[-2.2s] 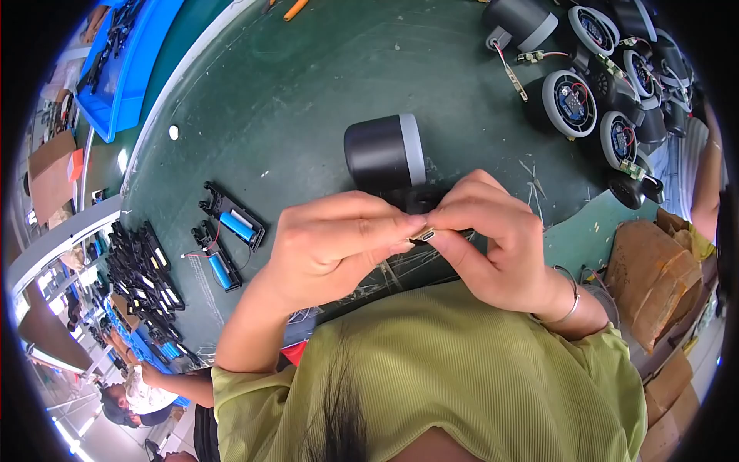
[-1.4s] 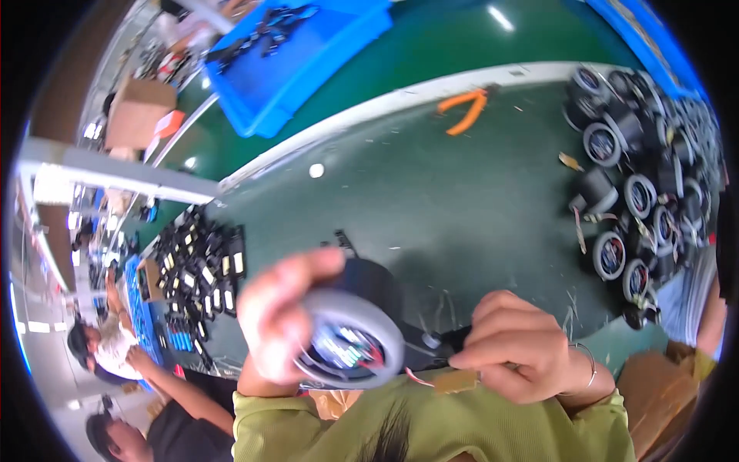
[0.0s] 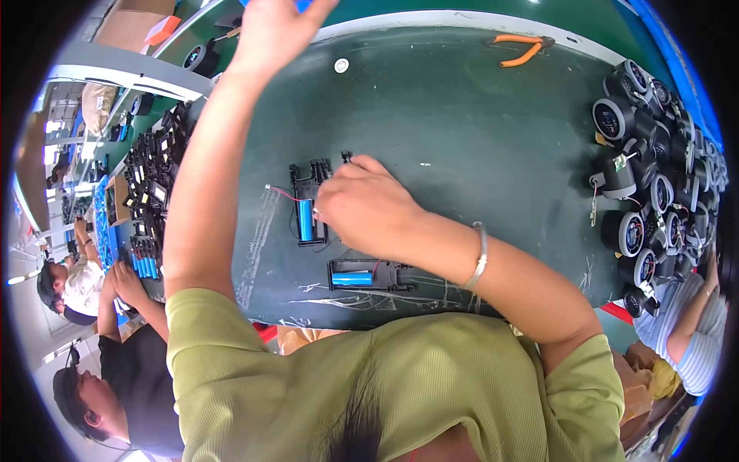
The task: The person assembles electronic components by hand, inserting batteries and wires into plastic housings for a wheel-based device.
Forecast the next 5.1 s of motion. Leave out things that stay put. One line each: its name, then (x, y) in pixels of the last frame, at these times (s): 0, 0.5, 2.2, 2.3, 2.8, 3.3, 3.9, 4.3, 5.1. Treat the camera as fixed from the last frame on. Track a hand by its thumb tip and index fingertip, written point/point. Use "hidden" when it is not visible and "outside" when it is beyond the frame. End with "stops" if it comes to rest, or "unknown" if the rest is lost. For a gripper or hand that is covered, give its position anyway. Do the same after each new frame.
black round fan head with grey rim: (618, 176) (618, 176) (618, 176) (618, 176) (618, 176) (618, 176) (618, 176) (501, 203) (179, 39)
black housing with blue battery: (350, 185) (487, 193) (557, 222) (552, 237) (552, 239) (547, 254) (550, 260) (557, 259) (246, 60)
left hand: (329, 0)/outside (479, 214)/(487, 198) (526, 232)/(531, 221) (523, 234)/(530, 222) (518, 244)/(525, 234) (522, 237)/(532, 230) (515, 263)/(529, 250) (495, 235)/(526, 164) (201, 22)/(181, 27)
right hand: (334, 218)/(334, 212) (478, 218)/(475, 219) (542, 239)/(551, 239) (540, 243)/(549, 242) (540, 250)/(549, 247) (536, 255)/(546, 246) (535, 264)/(542, 261) (540, 275)/(546, 266) (310, 108)/(304, 73)

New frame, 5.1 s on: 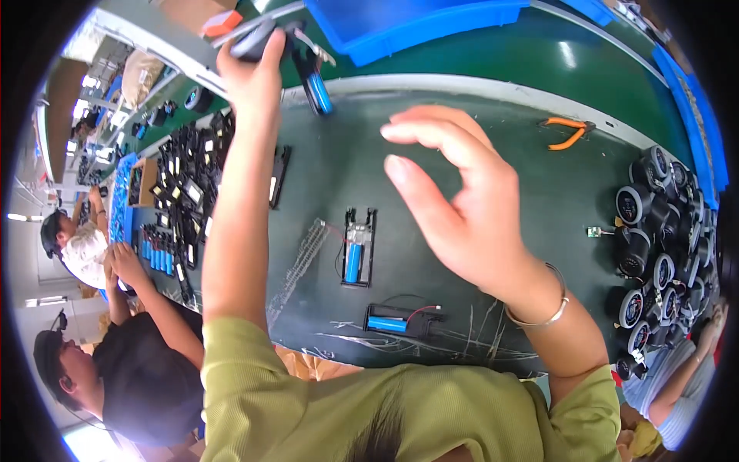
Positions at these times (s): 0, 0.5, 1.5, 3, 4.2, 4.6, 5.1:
black housing with blue battery: (358, 249) (358, 249) (507, 257) (527, 277) (527, 277) (519, 300) (524, 294)
left hand: (282, 31)/(257, 28) (286, 39)/(276, 37) (560, 291)/(565, 280) (542, 284)/(551, 267) (534, 295)/(551, 286) (533, 292)/(550, 286) (529, 301)/(544, 285)
right hand: (406, 170)/(409, 135) (581, 433)/(532, 417) (544, 292)/(561, 280) (552, 289)/(560, 287) (549, 309)/(562, 302) (543, 303)/(552, 300) (548, 303)/(556, 300)

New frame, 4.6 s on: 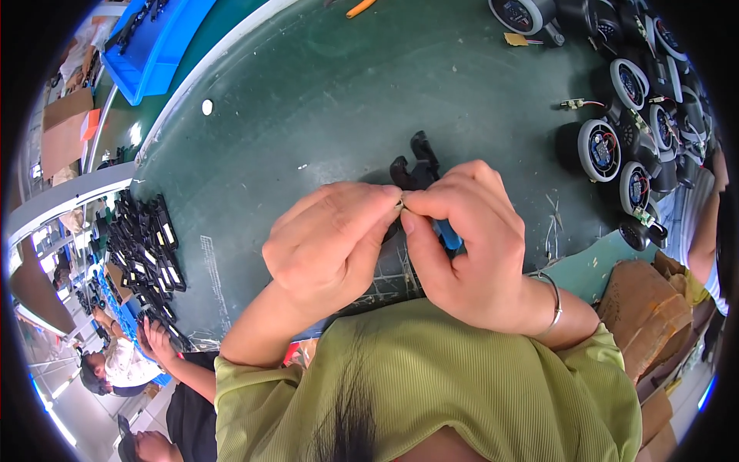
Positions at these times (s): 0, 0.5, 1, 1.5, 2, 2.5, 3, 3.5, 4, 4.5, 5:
black round fan head with grey rim: (391, 231) (391, 231) (391, 231) (360, 263) (132, 178) (120, 158) (107, 135) stops
black round fan head with grey rim: (520, 13) (520, 13) (520, 13) (520, 13) (520, 13) (520, 13) (520, 13) (520, 13) (520, 13) (505, 19) (496, 120)
black housing with blue battery: (434, 202) (431, 195) (439, 176) (404, 157) (187, 144) hidden hidden hidden hidden hidden hidden
black housing with blue battery: (312, 294) (312, 294) (312, 294) (312, 294) (312, 294) (312, 294) (328, 271) (389, 205) (454, 204) (471, 196) (503, 175)
left hand: (387, 206)/(392, 191) (378, 224)/(384, 194) (371, 277)/(369, 191) (359, 280)/(369, 201) (119, 181)/(141, 154) (118, 113)/(123, 113) (308, 282)/(293, 231) (398, 218)/(378, 188) (466, 116)/(467, 75) (426, 81)/(456, 65) (455, 127)/(477, 118)
right hand: (418, 210)/(417, 205) (422, 209)/(418, 204) (429, 186)/(426, 178) (416, 163)/(412, 153) (203, 149)/(194, 132) (308, 241)/(300, 237) (337, 252)/(332, 250) (405, 203)/(404, 186) (464, 198)/(458, 190) (475, 207)/(473, 192) (510, 161)/(509, 148)

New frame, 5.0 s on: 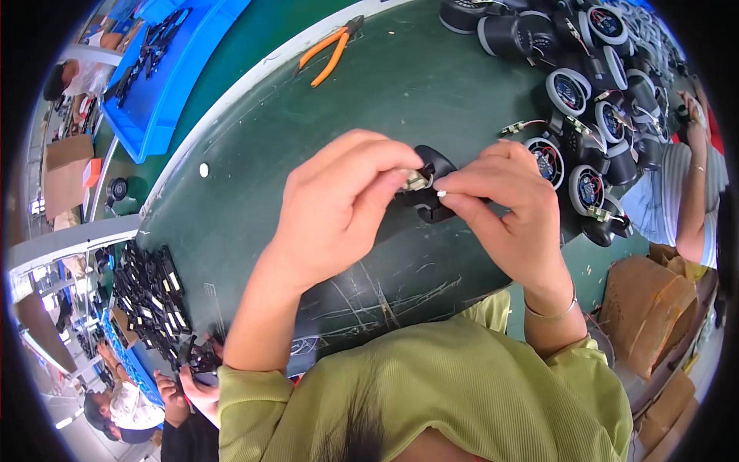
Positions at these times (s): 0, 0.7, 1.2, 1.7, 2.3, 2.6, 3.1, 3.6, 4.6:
black round fan head with grey rim: (427, 169) (430, 205) (430, 205) (430, 205) (430, 205) (430, 205) (430, 205) (430, 214) (112, 174)
black housing with blue battery: (450, 210) (442, 264) (445, 269) (441, 276) (444, 266) (440, 261) (444, 268) (467, 252) hidden
left hand: (398, 180)/(412, 169) (412, 235)/(411, 225) (420, 246)/(422, 238) (417, 260)/(407, 237) (414, 262)/(413, 243) (414, 258)/(415, 242) (419, 269)/(426, 247) (414, 256)/(414, 191) (101, 171)/(106, 173)
right hand: (452, 197)/(446, 187) (446, 243)/(446, 241) (454, 253)/(454, 246) (447, 255)/(448, 257) (442, 263)/(442, 253) (438, 269)/(438, 253) (447, 262)/(444, 251) (473, 263)/(470, 257) (298, 248)/(239, 251)

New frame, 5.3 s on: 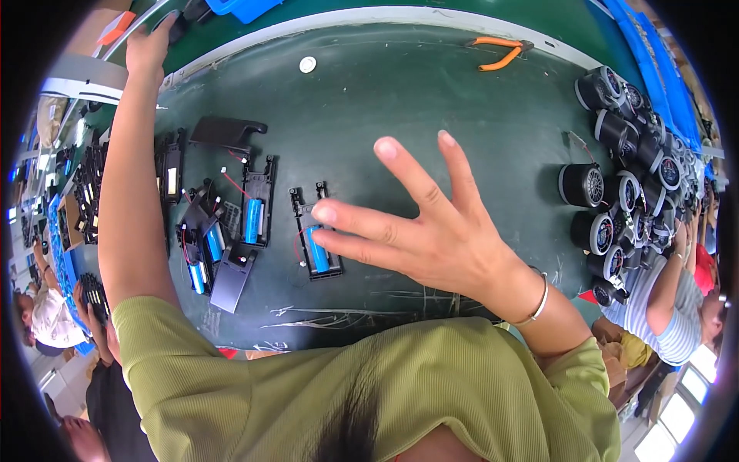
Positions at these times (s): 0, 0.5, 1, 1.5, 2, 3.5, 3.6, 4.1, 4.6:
black round fan head with grey rim: (581, 185) (581, 185) (581, 185) (581, 185) (511, 203) (531, 264) stops
black housing with blue battery: (316, 233) (316, 233) (372, 255) (509, 251) (541, 267) (552, 224) (551, 227) (551, 233) (547, 244)
left hand: (172, 15)/(153, 25) (278, 265)/(265, 224) (367, 260)/(369, 250) (538, 205)/(545, 191) (506, 225)/(539, 182) (527, 237)/(548, 221) (528, 235)/(550, 226) (524, 240)/(554, 233) (520, 243)/(543, 228)
right hand: (370, 229)/(315, 229) (376, 218)/(366, 209) (383, 274)/(383, 239) (501, 269)/(499, 264) (530, 277)/(532, 271) (538, 242)/(545, 240) (537, 244)/(546, 243) (536, 252)/(544, 249) (532, 253)/(540, 249)

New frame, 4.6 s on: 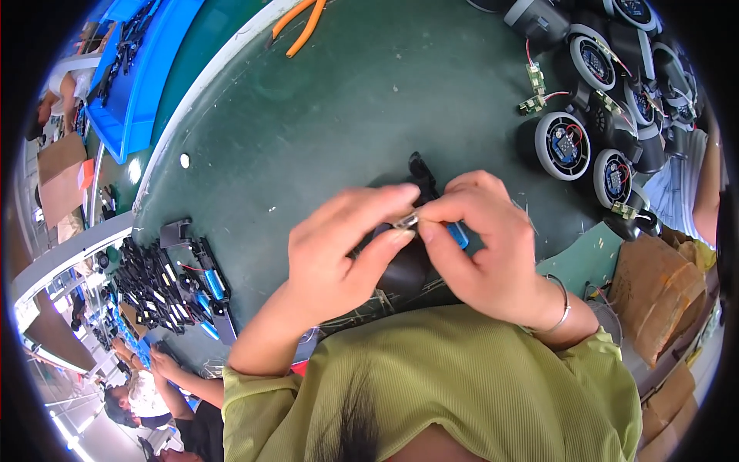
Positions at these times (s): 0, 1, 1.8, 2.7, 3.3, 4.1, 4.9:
black round fan head with grey rim: (402, 263) (414, 281) (112, 180) (112, 204) (112, 204) hidden hidden
black round fan head with grey rim: hidden hidden hidden hidden outside (299, 122) (295, 199)
black housing with blue battery: (441, 210) (462, 203) hidden hidden hidden hidden hidden
black housing with blue battery: (174, 232) (174, 232) (174, 232) (283, 167) (428, 217) (451, 205) (434, 200)
left hand: (396, 226)/(410, 197) (428, 315)/(422, 238) (100, 168)/(94, 182) (242, 200)/(260, 178) (350, 89)/(343, 63) (310, 162)/(285, 90) (338, 154)/(331, 145)
right hand: (430, 228)/(428, 223) (478, 219)/(478, 216) (199, 241)/(190, 236) (275, 172)/(275, 158) (424, 220)/(420, 213) (454, 221)/(453, 217) (444, 203)/(443, 196)

